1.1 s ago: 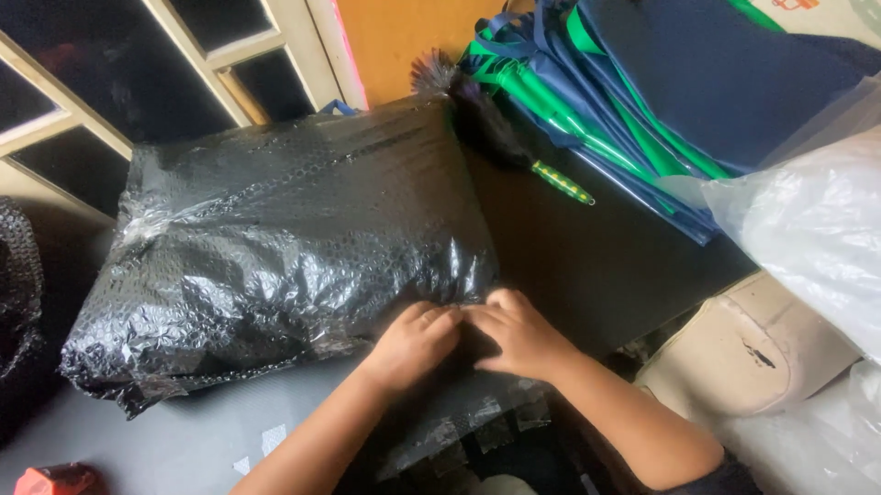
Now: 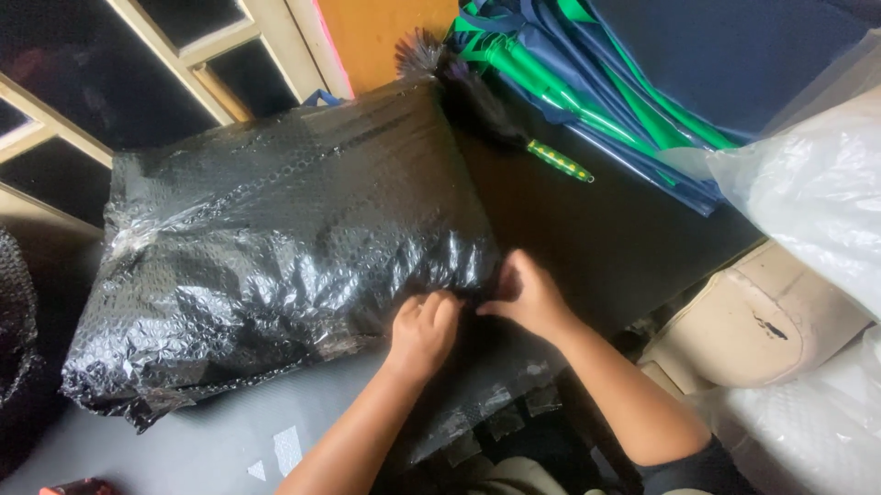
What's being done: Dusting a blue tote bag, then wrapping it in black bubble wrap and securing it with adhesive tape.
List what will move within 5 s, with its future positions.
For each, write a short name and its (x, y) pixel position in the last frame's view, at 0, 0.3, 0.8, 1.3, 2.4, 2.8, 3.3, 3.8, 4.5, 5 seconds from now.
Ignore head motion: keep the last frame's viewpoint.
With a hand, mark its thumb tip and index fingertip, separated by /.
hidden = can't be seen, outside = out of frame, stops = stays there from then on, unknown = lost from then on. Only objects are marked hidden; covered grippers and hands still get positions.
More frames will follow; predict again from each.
left hand: (458, 300)/(452, 308) (466, 313)/(459, 314) (462, 340)/(467, 308) (458, 337)/(469, 308) (448, 331)/(466, 309) (450, 334)/(465, 310) (444, 334)/(452, 318) (453, 340)/(467, 313) (443, 324)/(446, 309) (394, 404)/(391, 378)
right hand: (474, 310)/(503, 279) (476, 300)/(502, 282) (478, 297)/(502, 285) (580, 368)/(584, 373) (478, 328)/(483, 315) (475, 308)/(482, 297) (478, 306)/(493, 315) (464, 298)/(465, 293) (467, 299)/(458, 281) (512, 268)/(513, 234)

